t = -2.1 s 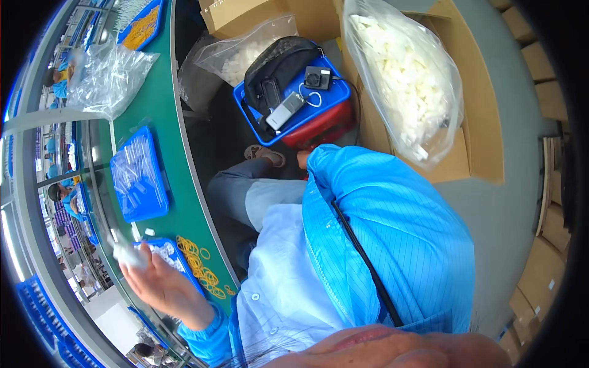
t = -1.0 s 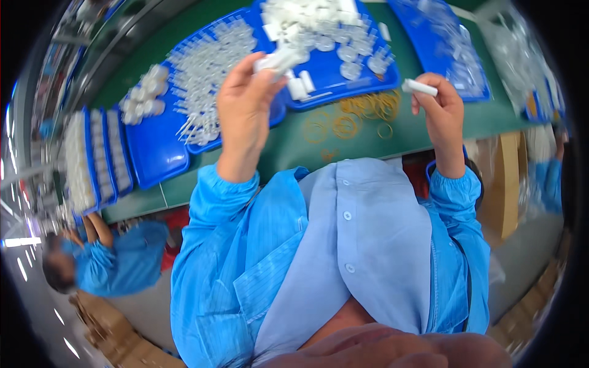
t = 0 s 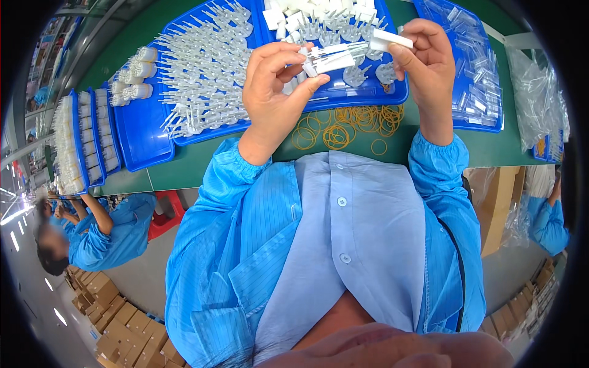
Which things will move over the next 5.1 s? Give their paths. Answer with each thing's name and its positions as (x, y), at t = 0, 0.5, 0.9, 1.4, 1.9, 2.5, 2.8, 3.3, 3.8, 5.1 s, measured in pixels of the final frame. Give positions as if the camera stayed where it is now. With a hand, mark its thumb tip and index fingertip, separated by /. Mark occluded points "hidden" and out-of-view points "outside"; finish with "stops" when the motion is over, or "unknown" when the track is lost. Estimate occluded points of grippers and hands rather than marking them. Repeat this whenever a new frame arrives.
clear plastic pronged holder with white pads: (327, 60) (326, 62) (327, 62) (329, 63) (309, 58) (315, 60) (324, 63) (330, 66) (327, 66) (304, 53)
white rectangular pad: (391, 40) (365, 51) (351, 61) (336, 67) hidden hidden hidden hidden hidden hidden
white rectangular pad: hidden hidden hidden hidden hidden (427, 21) (387, 50) (365, 53) (352, 62) hidden
left hand: (321, 78)/(302, 56) (328, 80)/(309, 59) (326, 78)/(312, 59) (329, 79)/(313, 58) (311, 75)/(293, 51) (319, 80)/(296, 56) (325, 84)/(304, 58) (328, 86)/(312, 57) (330, 84)/(315, 56) (305, 73)/(287, 47)
right hand: (393, 45)/(393, 32) (378, 55)/(368, 50) (374, 55)/(355, 47) (358, 65)/(343, 58) (423, 22)/(426, 17) (422, 23)/(422, 25) (401, 47)/(392, 28) (378, 49)/(375, 31) (374, 56)/(363, 46) (377, 10)/(375, 6)

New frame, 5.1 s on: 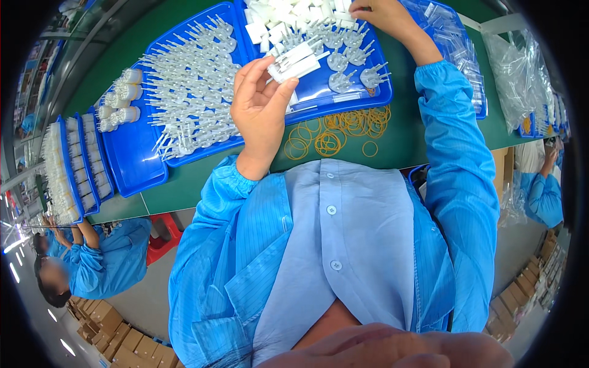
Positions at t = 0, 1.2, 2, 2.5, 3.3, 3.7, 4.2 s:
clear plastic pronged holder with white pads: (293, 63) (315, 73) (312, 72) (319, 75) (291, 59) (291, 61) (310, 70)
white rectangular pad: (345, 6) (350, 59) (340, 70) (325, 76) hidden hidden hidden
white rectangular pad: hidden hidden hidden hidden (341, 2) outside (354, 55)
left hand: (294, 83)/(275, 58) (315, 93)/(300, 66) (317, 91)/(300, 66) (317, 96)/(307, 69) (295, 81)/(275, 58) (299, 81)/(273, 57) (311, 92)/(295, 65)
right hand: (357, 14)/(355, 10) (361, 57)/(357, 42) (362, 65)/(348, 59) (348, 74)/(341, 65) (344, 6)/(350, 3) outside (366, 55)/(358, 38)

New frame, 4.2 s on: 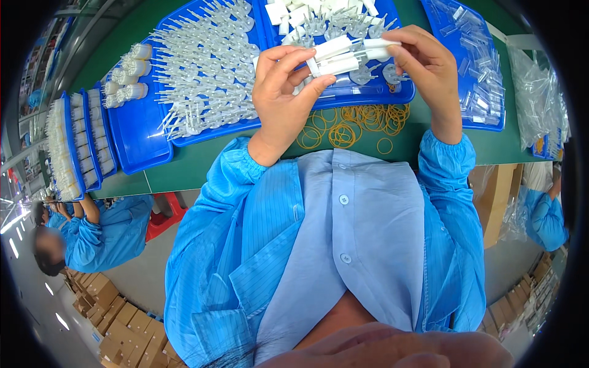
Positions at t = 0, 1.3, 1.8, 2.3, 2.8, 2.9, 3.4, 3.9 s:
clear plastic pronged holder with white pads: (332, 58) (341, 65) (340, 63) (340, 68) (316, 53) (317, 55) (344, 64) (352, 60)
white rectangular pad: (380, 48) (373, 57) (356, 65) (346, 68) hidden hidden hidden hidden
clear plastic clip: hidden hidden hidden hidden hidden hidden (461, 59) (412, 51)
left hand: (331, 81)/(317, 51) (339, 88)/(324, 56) (340, 86)/(324, 53) (339, 87)/(332, 58) (297, 62)/(298, 43) (297, 63)/(297, 44) (331, 77)/(327, 51) (340, 69)/(334, 42)
right hand: (392, 50)/(385, 31) (390, 58)/(382, 47) (381, 65)/(369, 53) (367, 70)/(360, 59) (475, 41)/(477, 34) (484, 57)/(486, 53) (462, 65)/(465, 62) (440, 56)/(416, 41)

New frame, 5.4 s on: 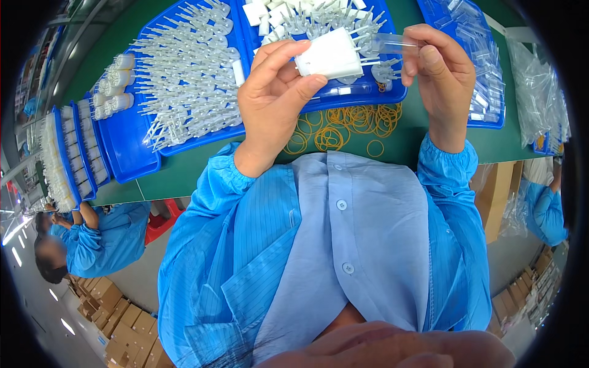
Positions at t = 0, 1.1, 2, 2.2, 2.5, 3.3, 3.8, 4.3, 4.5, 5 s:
clear plastic pronged holder with white pads: (329, 56) (314, 61) (306, 58) (307, 56) (307, 55) (318, 63) (312, 64) (312, 62) (319, 63) (329, 71)
clear plastic clip: (399, 44) (363, 70) (357, 66) (359, 61) (357, 60) (355, 50) (350, 60) (352, 61) (356, 54) (350, 49)
left hand: (321, 81)/(308, 44) (328, 80)/(322, 62) (322, 77)/(316, 62) (320, 76)/(317, 62) (319, 74)/(319, 62) (309, 62)/(313, 50) (317, 68)/(321, 58) (321, 75)/(320, 62) (323, 76)/(317, 60) (328, 78)/(309, 77)
right hand: (424, 49)/(407, 32) (380, 72)/(373, 54) (377, 70)/(363, 50) (380, 64)/(363, 45) (380, 64)/(362, 45) (383, 52)/(366, 35) (376, 57)/(359, 40) (376, 59)/(359, 41) (378, 54)/(362, 37) (356, 59)/(364, 21)

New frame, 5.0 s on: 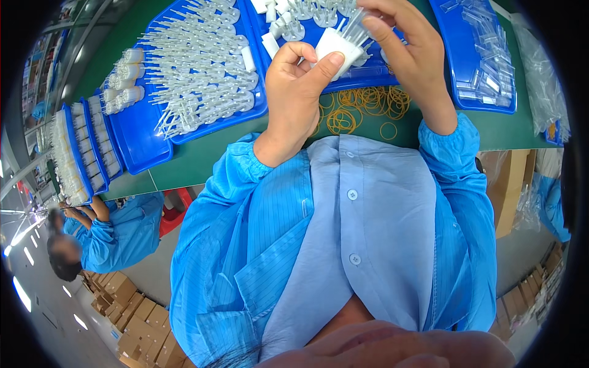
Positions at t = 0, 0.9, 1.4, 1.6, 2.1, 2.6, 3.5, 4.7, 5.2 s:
clear plastic pronged holder with white pads: (338, 52) (330, 56) (326, 51) (326, 50) (319, 46) (326, 42) (323, 39) (330, 42) (327, 43)
clear plastic clip: (356, 28) (336, 40) (336, 41) (333, 42) hidden hidden hidden hidden hidden
clear plastic clip: hidden hidden hidden hidden hidden hidden (387, 16) (374, 31) (372, 35)
left hand: (336, 58)/(317, 58) (314, 51)/(322, 52) (316, 50)/(321, 53) (311, 47)/(316, 48) (314, 53)/(306, 45) (331, 57)/(310, 31) (330, 62)/(313, 25) (333, 62)/(320, 26) (328, 58)/(320, 30)
right hand: (363, 37)/(368, 1) (337, 70)/(338, 5) (333, 68)/(347, 1) (336, 65)/(343, 9) (340, 53)/(346, 16) (458, 16)/(454, 8) (416, 25)/(405, 3) (402, 34)/(392, 16) (397, 39)/(389, 21)

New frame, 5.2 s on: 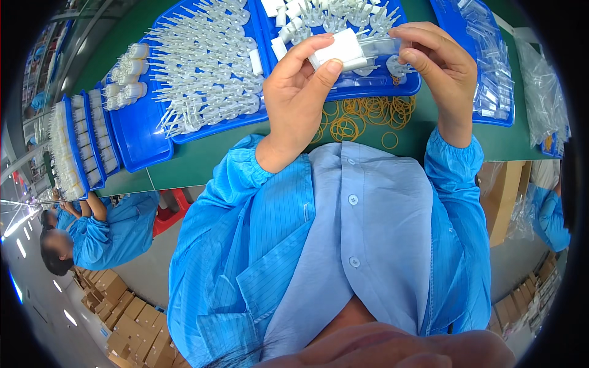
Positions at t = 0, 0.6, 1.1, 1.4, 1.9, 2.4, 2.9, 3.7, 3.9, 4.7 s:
clear plastic pronged holder with white pads: (339, 52) (333, 54) (332, 57) (339, 58) (342, 62) (350, 65) (349, 64) (340, 61) (336, 60) (325, 53)
clear plastic clip: (381, 47) (374, 52) (375, 50) (365, 38) (366, 38) (373, 43) (370, 40) (351, 48) (344, 54) hidden
left hand: (339, 67)/(332, 39) (345, 71)/(343, 54) (347, 72)/(336, 55) (342, 69)/(320, 62) (344, 71)/(327, 74) (352, 77)/(328, 75) (348, 74)/(327, 74) (311, 60)/(334, 62) (295, 58)/(326, 61) (337, 69)/(314, 56)
right hand: (405, 52)/(398, 34) (399, 57)/(395, 39) (398, 52)/(395, 29) (379, 63)/(386, 18) (379, 54)/(378, 20) (391, 43)/(389, 24) (382, 55)/(393, 7) (342, 69)/(370, 14) (339, 77)/(358, 28) (443, 8)/(450, 9)

